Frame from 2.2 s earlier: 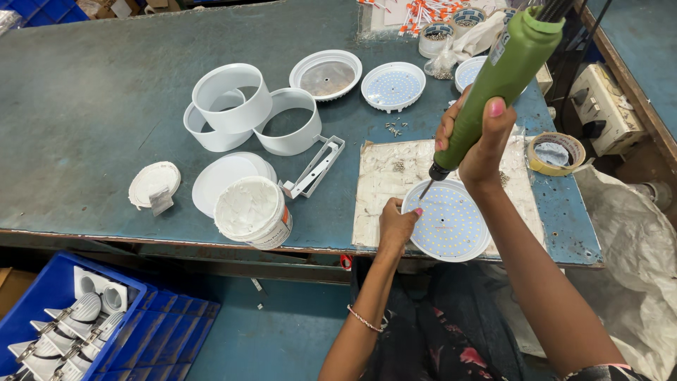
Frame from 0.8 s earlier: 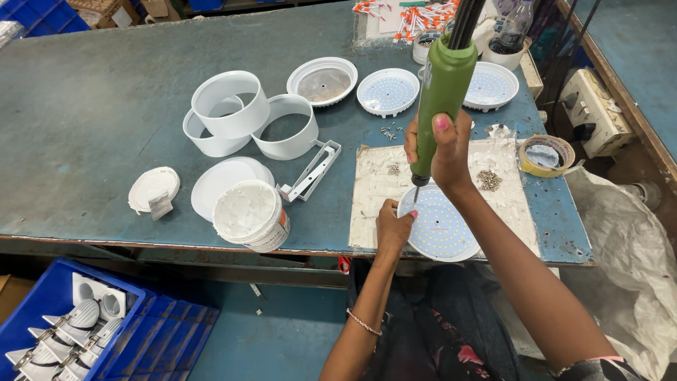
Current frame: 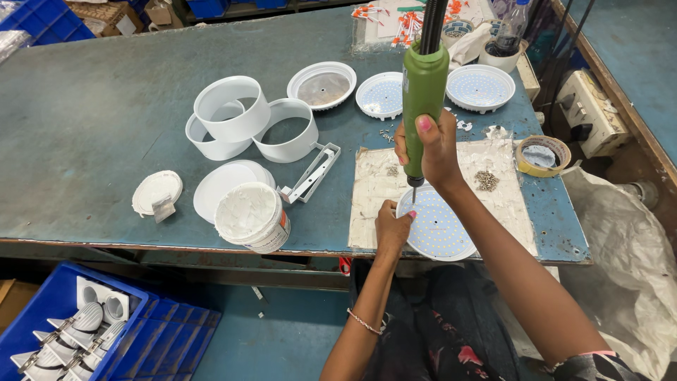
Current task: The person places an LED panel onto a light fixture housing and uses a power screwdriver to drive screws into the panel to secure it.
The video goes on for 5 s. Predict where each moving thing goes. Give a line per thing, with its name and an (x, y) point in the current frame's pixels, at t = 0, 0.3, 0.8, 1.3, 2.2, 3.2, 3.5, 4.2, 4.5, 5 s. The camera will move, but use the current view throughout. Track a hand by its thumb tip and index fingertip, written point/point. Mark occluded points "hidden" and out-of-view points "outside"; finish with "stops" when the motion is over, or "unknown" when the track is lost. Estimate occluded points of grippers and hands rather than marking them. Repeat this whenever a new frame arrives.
green power screwdriver: (422, 106) (430, 103) (504, 84) (534, 100) (517, 119) (542, 126) (547, 129) (557, 131) (554, 127) (568, 120)
left hand: (414, 212)/(405, 212) (414, 212)/(405, 211) (414, 212)/(406, 208) (417, 221)/(411, 202) (431, 237)/(425, 229) (409, 217)/(396, 211) (417, 219)/(413, 211) (421, 219)/(408, 210) (424, 217)/(408, 211) (467, 226)/(461, 213)
right hand: (424, 117)/(406, 137) (432, 113)/(411, 130) (530, 83)/(478, 102) (577, 105)/(505, 125) (547, 137)/(477, 142) (596, 130)/(526, 134) (595, 139)/(525, 142) (618, 135)/(537, 136) (606, 136)/(529, 137) (635, 125)/(543, 130)

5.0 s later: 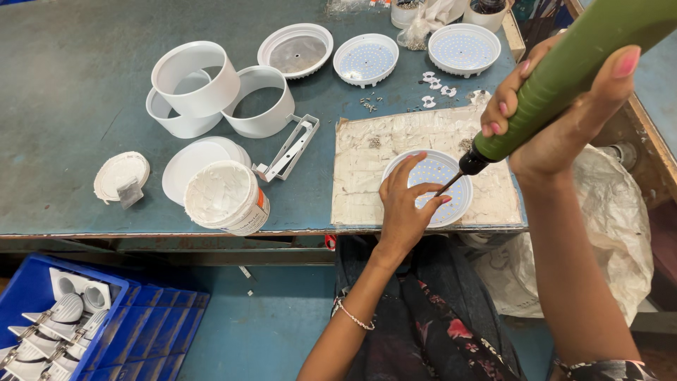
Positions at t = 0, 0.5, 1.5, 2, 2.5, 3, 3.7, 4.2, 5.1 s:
green power screwdriver: (561, 83) (572, 82) (544, 109) (541, 108) (539, 106) (540, 101) (555, 99) (549, 93) (602, 32)
left hand: (450, 202)/(443, 188) (395, 179)/(396, 177) (391, 177)/(376, 189) (386, 178)/(376, 194) (385, 178)/(374, 195) (384, 180)/(375, 195) (397, 200)/(376, 186) (397, 198)/(378, 184) (394, 169)/(395, 158)
right hand: (638, 85)/(531, 95) (648, 90)/(548, 91) (577, 127)/(515, 121) (572, 129)/(513, 123) (566, 125)/(514, 120) (483, 108)/(504, 112) (497, 107)/(513, 114) (494, 105)/(510, 110) (533, 155)/(543, 157)

